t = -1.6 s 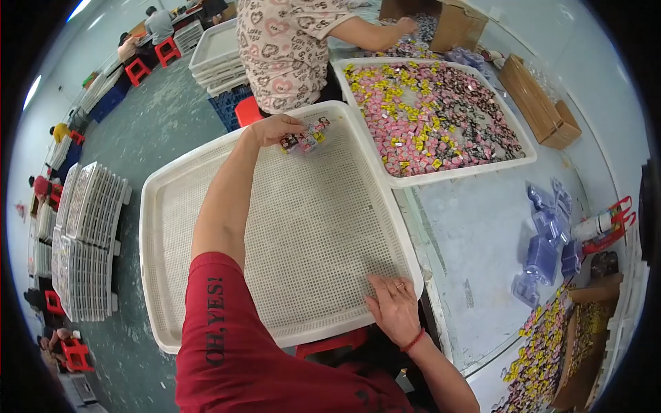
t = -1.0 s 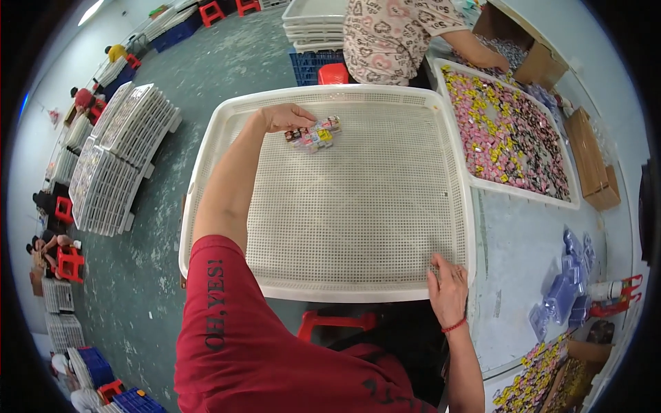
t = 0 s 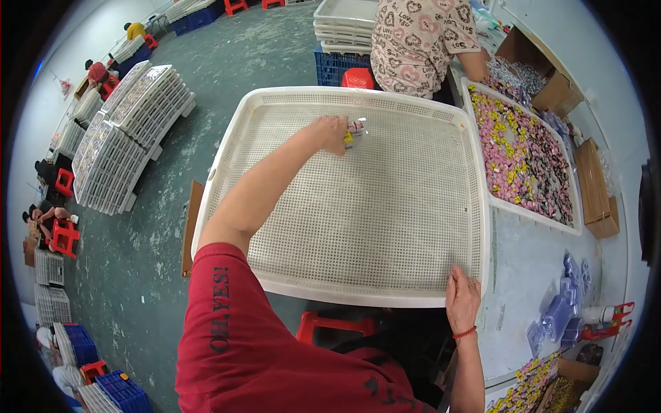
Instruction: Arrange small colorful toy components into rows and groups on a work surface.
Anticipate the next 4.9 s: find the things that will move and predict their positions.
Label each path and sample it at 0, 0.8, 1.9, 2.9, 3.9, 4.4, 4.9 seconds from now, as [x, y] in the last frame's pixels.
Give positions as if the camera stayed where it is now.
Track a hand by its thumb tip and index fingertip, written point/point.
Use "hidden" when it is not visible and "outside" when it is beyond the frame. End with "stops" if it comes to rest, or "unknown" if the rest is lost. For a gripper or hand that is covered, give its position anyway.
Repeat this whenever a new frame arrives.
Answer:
clear blister pack of colorful toys: [351, 133] [284, 110] [276, 105] stops
clear plastic blister tray: hidden hidden hidden hidden [537, 322] [485, 392] outside
left hand: [340, 153]/[338, 127] [269, 127]/[284, 99] [262, 111]/[281, 78] [524, 326]/[530, 319] [528, 318]/[527, 312] [494, 377]/[496, 374] outside/[483, 409]
right hand: [453, 279]/[455, 268] [453, 282]/[455, 270] [441, 280]/[450, 266] [460, 368]/[478, 365] [440, 399]/[455, 397] outside outside

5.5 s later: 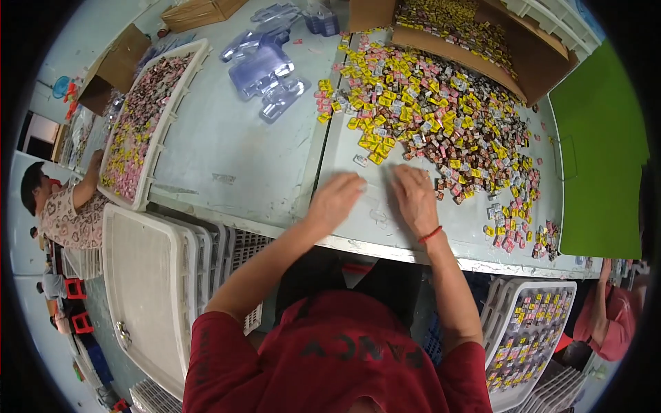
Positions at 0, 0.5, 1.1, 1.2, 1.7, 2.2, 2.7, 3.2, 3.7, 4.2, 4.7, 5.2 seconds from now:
small yellow toy carton: hidden hidden hidden hidden [337, 156] [345, 173] hidden hidden hidden [340, 175] [348, 169] [349, 169]
small white toy carton: [360, 160] [360, 160] [360, 160] [360, 160] [360, 160] [360, 160] [367, 169] [371, 171] [367, 169] [364, 170] [365, 167] [367, 164]
small yellow toy carton: hidden [386, 160] [390, 145] [389, 146] [395, 165] [394, 169] [392, 171] [384, 165] [386, 169] [396, 179] stops
left hand: [360, 200]/[362, 183] [363, 180]/[365, 169] [373, 117]/[375, 109] [372, 118]/[375, 110] [347, 159]/[341, 147] [347, 183]/[349, 164] [356, 180]/[360, 165] [364, 181]/[368, 165] [369, 179]/[368, 166] [340, 184]/[340, 163] [351, 181]/[343, 167] [359, 181]/[363, 157]
right hand: [397, 181]/[395, 169] [395, 173]/[392, 163] [395, 156]/[395, 149] [392, 158]/[392, 150] [399, 164]/[400, 160] [402, 170]/[399, 159] [397, 181]/[391, 163] [385, 175]/[381, 157] [386, 177]/[389, 162] [396, 176]/[398, 159] [373, 173]/[375, 162] [408, 188]/[412, 166]

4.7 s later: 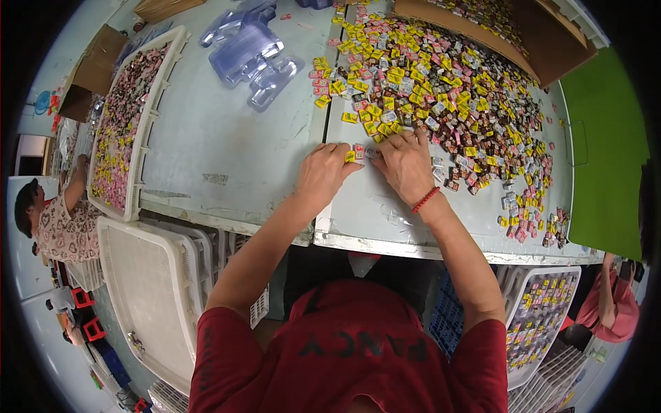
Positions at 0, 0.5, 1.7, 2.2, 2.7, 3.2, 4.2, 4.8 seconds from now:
small yellow toy carton: [350, 156] [352, 156] [375, 152] hidden hidden hidden [377, 186] [377, 186]
small pink toy carton: [359, 152] [361, 153] [383, 152] hidden hidden hidden [389, 189] [389, 189]
small white toy carton: [370, 154] [371, 152] [391, 153] [399, 190] [401, 199] [406, 196] [397, 190] [397, 190]
small yellow toy carton: [385, 152] [385, 152] [402, 155] [410, 192] [413, 202] [417, 200] hidden hidden
small yellow toy carton: [405, 167] [407, 167] [407, 153] [414, 191] hidden hidden hidden hidden
left hand: [355, 170]/[345, 155] [363, 170]/[366, 143] [385, 161]/[388, 143] [390, 199]/[395, 187] [388, 207]/[391, 196] [390, 236]/[394, 200] [438, 187]/[448, 180] [440, 194]/[447, 181]
right hand: [378, 159]/[380, 148] [417, 175]/[421, 152] [407, 163]/[406, 145] [413, 200]/[414, 184] [410, 207]/[415, 194] [411, 209]/[421, 192] [465, 200]/[473, 189] [493, 188]/[501, 177]

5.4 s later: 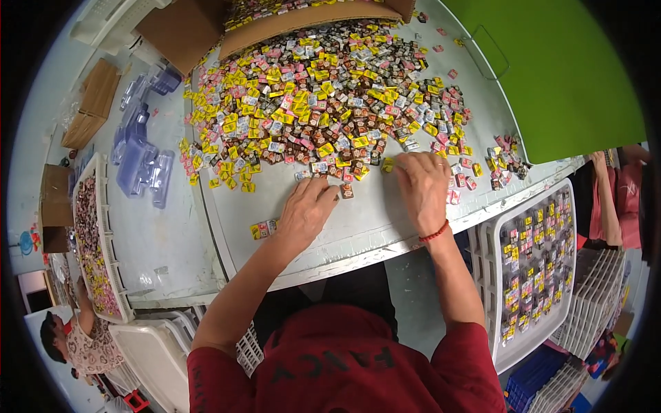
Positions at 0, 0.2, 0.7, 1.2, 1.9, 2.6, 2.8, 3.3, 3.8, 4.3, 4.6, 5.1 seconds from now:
small black toy carton: hidden hidden [312, 212] [297, 216] [296, 221] [301, 226] stops
small brown toy carton: hidden hidden hidden hidden hidden [321, 173] [322, 179] [338, 184] [322, 182] [326, 185] [323, 189] [333, 190]
left hand: [332, 204]/[336, 191] [329, 202]/[334, 189] [296, 220]/[290, 207] [306, 222]/[303, 212] [295, 231]/[289, 211] [306, 192]/[303, 178] [305, 181]/[305, 168] [294, 196]/[297, 180] [305, 197]/[303, 177] [305, 191]/[305, 174] [297, 196]/[296, 182] [246, 170]/[246, 162]
right hand: [401, 168]/[400, 158] [376, 162]/[372, 147] [331, 213]/[328, 198] [319, 220]/[314, 210] [317, 222]/[313, 205] [328, 179]/[325, 166] [328, 185]/[327, 173] [340, 190]/[342, 178] [335, 187]/[334, 174] [332, 190]/[330, 179] [328, 197]/[328, 184] [334, 193]/[335, 183]

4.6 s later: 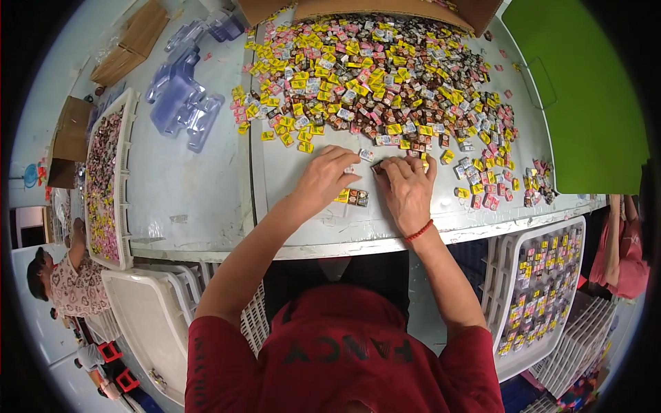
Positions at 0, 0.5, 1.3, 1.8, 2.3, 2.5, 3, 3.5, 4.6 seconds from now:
clear plastic blister tray: [344, 203] [344, 203] [344, 203] [344, 203] [344, 203] [344, 203] [344, 203] [336, 195] [222, 200]
small yellow toy carton: [299, 190] [299, 190] [299, 190] [299, 190] [299, 190] [299, 190] [299, 190] [299, 190] [197, 206]
small pink toy carton: [312, 190] [312, 190] [312, 190] [312, 190] [312, 190] [312, 190] [312, 190] hidden [204, 201]
small white toy carton: [321, 191] [321, 191] [321, 191] [321, 191] [321, 191] [321, 191] [321, 191] [321, 191] [208, 198]
small yellow toy carton: [331, 193] [331, 193] [331, 193] [331, 193] [331, 193] [331, 193] [331, 193] [331, 193] [216, 195]
small yellow toy carton: [343, 195] [343, 195] [343, 195] [343, 195] [343, 195] [343, 195] [343, 195] [343, 195] [223, 191]
small brown toy carton: [353, 196] [353, 196] [353, 196] [353, 196] [353, 196] [353, 196] [353, 196] [353, 196] [235, 184]
small black toy carton: [362, 198] [362, 198] [362, 198] [362, 198] hidden hidden hidden hidden [244, 181]
small brown toy carton: [378, 168] [386, 171] [385, 177] [375, 177] [335, 221] [338, 214] [345, 202] [340, 205] hidden
small white toy carton: [351, 169] [348, 171] [348, 171] [356, 173] [323, 200] [327, 210] hidden hidden hidden
small yellow toy carton: hidden [308, 146] [329, 167] hidden hidden hidden hidden hidden hidden
left hand: [350, 169]/[353, 155] [303, 132]/[304, 124] [334, 176]/[335, 157] [356, 180]/[356, 165] [325, 204]/[324, 190] [327, 216]/[328, 206] [336, 211]/[338, 201] [332, 208]/[336, 199] [252, 229]/[235, 199]
right hand: [380, 177]/[385, 165] [387, 175]/[391, 165] [386, 181]/[389, 170] [377, 181]/[378, 170] [343, 222]/[342, 209] [345, 216]/[345, 204] [352, 207]/[352, 195] [349, 211]/[351, 200] [256, 222]/[243, 193]

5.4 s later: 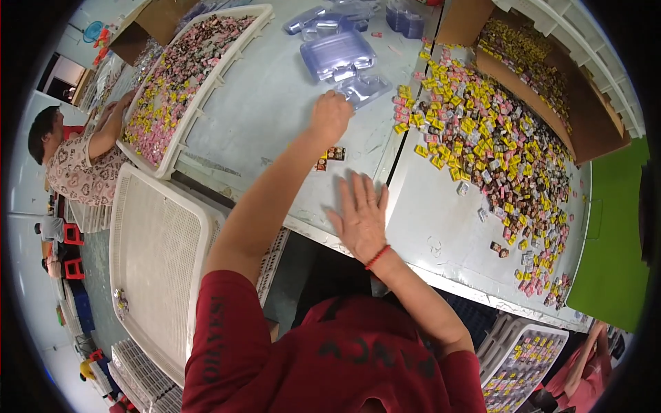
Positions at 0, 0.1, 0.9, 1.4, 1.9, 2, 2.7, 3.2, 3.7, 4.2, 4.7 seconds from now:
clear plastic blister tray: [362, 92] [368, 92] [365, 91] [360, 79] [462, 236] [476, 257] [511, 276] stops
left hand: [349, 115]/[346, 111] [350, 113]/[345, 110] [351, 100]/[349, 104] [356, 90]/[342, 94] [433, 248]/[431, 240] [434, 235]/[444, 223] [479, 242]/[488, 232] [488, 230]/[491, 224] [479, 246]/[494, 239] [478, 255]/[491, 247] [482, 251]/[492, 245]
right hand: [331, 211]/[344, 181] [343, 218]/[353, 191] [344, 222]/[352, 201] [344, 222]/[352, 200] [440, 218]/[433, 209] [442, 224]/[438, 219] [508, 250]/[513, 243] [504, 241]/[508, 237] [497, 260]/[509, 252] [492, 261]/[501, 251] [490, 261]/[500, 252]

